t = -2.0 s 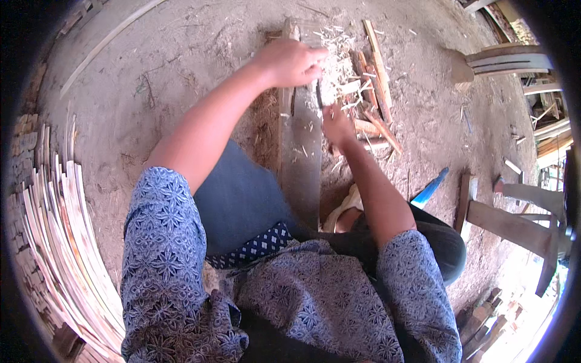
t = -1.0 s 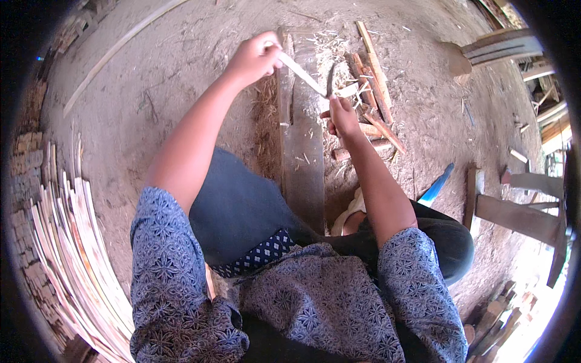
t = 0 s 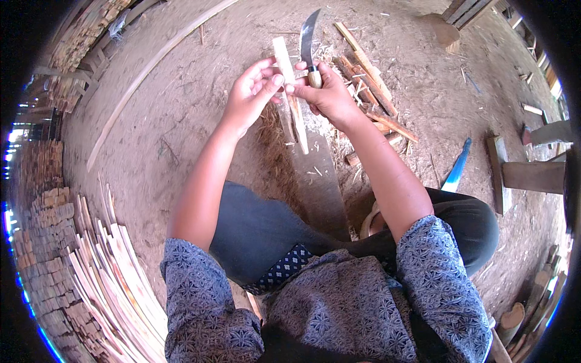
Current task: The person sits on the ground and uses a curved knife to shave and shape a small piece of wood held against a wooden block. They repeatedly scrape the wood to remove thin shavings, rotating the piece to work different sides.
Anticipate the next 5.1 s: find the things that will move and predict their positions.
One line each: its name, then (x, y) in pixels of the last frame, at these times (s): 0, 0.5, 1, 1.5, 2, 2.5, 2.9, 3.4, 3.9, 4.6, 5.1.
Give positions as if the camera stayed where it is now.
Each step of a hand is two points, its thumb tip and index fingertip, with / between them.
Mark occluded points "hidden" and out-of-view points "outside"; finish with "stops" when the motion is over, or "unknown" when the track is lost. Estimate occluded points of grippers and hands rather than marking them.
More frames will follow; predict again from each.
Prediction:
curved knife with wooden handle: (309, 57) (297, 69) (309, 59) (294, 74) (302, 70) (296, 75) (329, 73) (295, 100) (292, 112) (281, 110) (285, 110)
small pale wooden stick: (290, 93) (273, 94) (274, 97) (269, 99) (278, 101) (277, 107) (289, 102) (269, 104) (268, 91) (265, 100) (270, 102)
left hand: (281, 76)/(280, 62) (263, 72)/(265, 68) (267, 76)/(268, 68) (265, 73)/(260, 69) (269, 74)/(268, 71) (264, 74)/(270, 67) (288, 115)/(284, 88) (270, 91)/(261, 95) (266, 76)/(258, 82) (256, 84)/(251, 90) (261, 86)/(257, 90)
right hand: (289, 88)/(299, 70) (283, 101)/(289, 82) (290, 82)/(296, 69) (276, 103)/(286, 86) (286, 94)/(293, 82) (278, 96)/(291, 87) (303, 82)/(316, 83) (290, 110)/(294, 113) (294, 125)/(295, 110) (290, 120)/(292, 121) (292, 116)/(293, 116)

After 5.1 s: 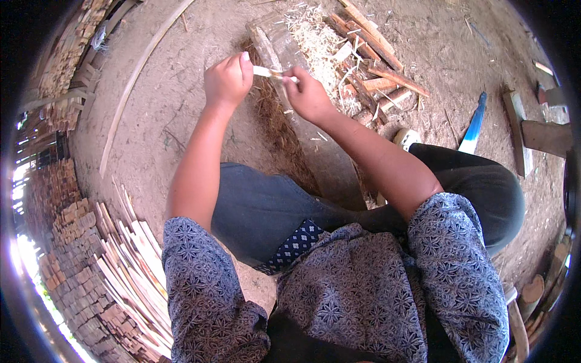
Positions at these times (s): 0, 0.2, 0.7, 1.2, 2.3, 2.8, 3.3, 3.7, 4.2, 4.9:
curved knife with wooden handle: (279, 76) (292, 81) (319, 93) (313, 89) (320, 84) (297, 74) (295, 71) (309, 85) (282, 63) (301, 65)
small pale wooden stick: (259, 71) (264, 70) (255, 75) (265, 71) (262, 66) (271, 67) (274, 70) (267, 67) (265, 65) (278, 68)
left hand: (245, 57)/(243, 62) (250, 54)/(248, 60) (241, 59)/(237, 66) (253, 54)/(249, 62) (252, 50)/(248, 59) (266, 53)/(261, 57) (265, 52)/(260, 58) (256, 46)/(252, 59) (253, 44)/(249, 57) (270, 44)/(264, 54)
right hand: (287, 82)/(289, 82) (293, 84)/(297, 85) (320, 94)/(324, 93) (314, 90)/(320, 91) (321, 91)/(325, 94) (306, 85)/(311, 84) (304, 78)/(310, 79) (314, 93)/(318, 91) (300, 83)/(298, 70) (311, 79)/(312, 73)

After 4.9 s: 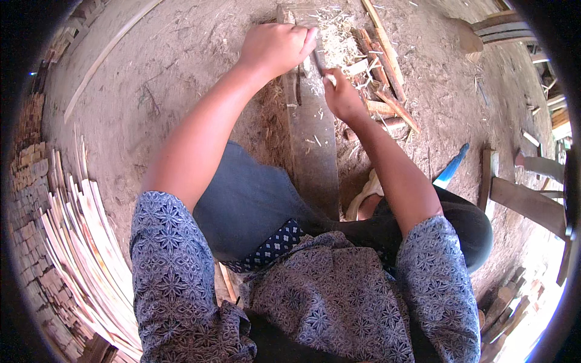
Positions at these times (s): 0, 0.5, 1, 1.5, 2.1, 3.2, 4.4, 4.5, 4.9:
curved knife with wooden handle: (320, 65) (315, 72) (319, 79) (323, 87) (327, 94) (323, 84) (327, 94) (327, 93) (328, 99)
small pale wooden stick: (306, 60) (300, 59) (302, 84) (311, 102) (316, 103) (309, 106) (312, 104) (311, 102) (307, 108)
left hand: (312, 34)/(297, 41) (303, 35)/(289, 43) (307, 91)/(285, 97) (324, 128)/(305, 131) (328, 134)/(317, 135) (316, 120)/(321, 128) (316, 114)/(323, 120) (316, 112)/(324, 117) (316, 115)/(321, 121)
right hand: (325, 82)/(326, 77) (316, 88)/(318, 81) (330, 89)/(324, 82) (341, 94)/(334, 90) (343, 93)/(344, 92) (337, 86)/(335, 84) (340, 98)/(339, 95) (341, 98)/(338, 93) (351, 105)/(340, 99)

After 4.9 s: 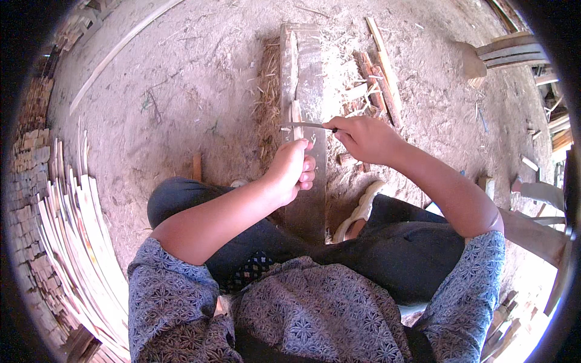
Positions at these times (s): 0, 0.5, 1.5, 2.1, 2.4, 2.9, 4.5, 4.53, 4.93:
curved knife with wooden handle: (319, 126) (314, 130) (316, 133) (329, 109) (313, 129) (316, 117) (314, 134) (312, 133) (315, 110)
small pale wooden stick: (298, 135) (295, 141) (289, 132) (291, 123) (288, 127) (285, 125) (293, 137) (296, 137) (294, 133)
left hand: (306, 142)/(310, 148) (305, 151)/(311, 154) (293, 142)/(277, 149) (295, 128)/(281, 136) (290, 135)/(275, 144) (285, 130)/(271, 140) (304, 157)/(287, 162) (305, 158)/(288, 161) (308, 151)/(291, 156)
right hand: (341, 134)/(331, 127) (337, 137)/(328, 131) (336, 146)/(328, 134) (344, 119)/(336, 109) (333, 138)/(325, 127) (330, 128)/(323, 118) (332, 145)/(326, 134) (331, 143)/(325, 133) (331, 120)/(326, 112)

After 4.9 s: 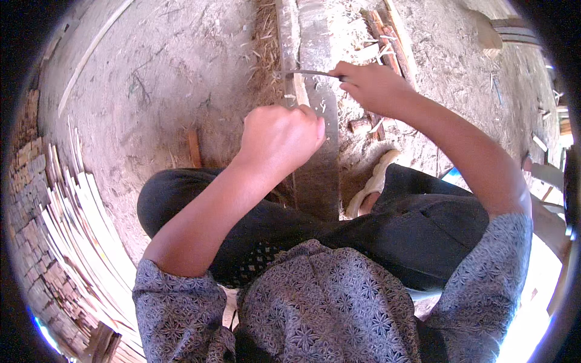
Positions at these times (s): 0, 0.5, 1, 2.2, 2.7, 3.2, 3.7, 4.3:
curved knife with wooden handle: (325, 74) (330, 71) (330, 90) (327, 92) (317, 73) (325, 87) (320, 86) (328, 72)
small pale wooden stick: (302, 102) (310, 98) (310, 106) (303, 108) (310, 107) (310, 113) (302, 107) (303, 108)
left hand: (321, 123)/(300, 129) (330, 121)/(309, 127) (331, 136)/(310, 138) (326, 136)/(303, 136) (332, 137)/(310, 135) (333, 146)/(312, 143) (321, 130)/(298, 133) (316, 132)/(294, 135)
right hand: (345, 85)/(338, 75) (346, 81)/(342, 72) (354, 98)/(347, 89) (349, 93)/(346, 89) (330, 79)/(329, 76) (339, 90)/(337, 86) (333, 91)/(330, 86) (340, 80)/(337, 73)

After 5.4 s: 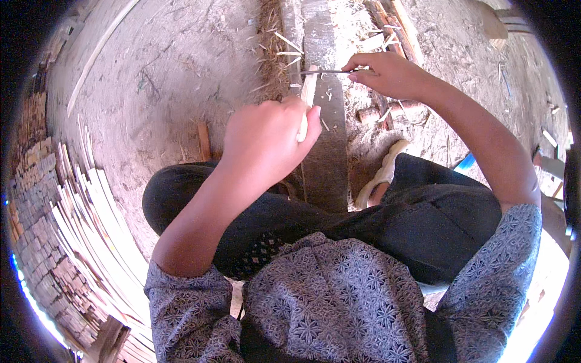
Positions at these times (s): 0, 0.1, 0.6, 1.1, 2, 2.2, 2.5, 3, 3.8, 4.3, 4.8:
curved knife with wooden handle: (338, 72) (336, 70) (333, 80) (325, 67) (332, 71) (329, 81) (328, 65) (321, 90) (333, 65) (332, 66) (331, 79)
small pale wooden stick: (307, 98) (302, 101) (303, 100) (310, 96) (308, 105) (309, 104) (312, 103) (304, 111) (312, 102) (313, 99) (306, 104)
left hand: (312, 114)/(289, 123) (311, 116)/(288, 125) (314, 117)/(291, 122) (324, 115)/(301, 119) (318, 132)/(303, 133) (322, 131)/(305, 132) (324, 130)/(309, 130) (307, 141)/(302, 138) (317, 133)/(309, 131) (321, 129)/(311, 128) (320, 131)/(304, 132)
right hand: (351, 77)/(348, 69) (352, 75)/(349, 69) (352, 84)/(351, 78) (335, 70)/(335, 66) (345, 78)/(344, 74) (345, 86)/(343, 79) (338, 66)/(336, 61) (340, 89)/(335, 82) (344, 68)/(341, 63) (342, 72)/(340, 66) (341, 81)/(341, 76)

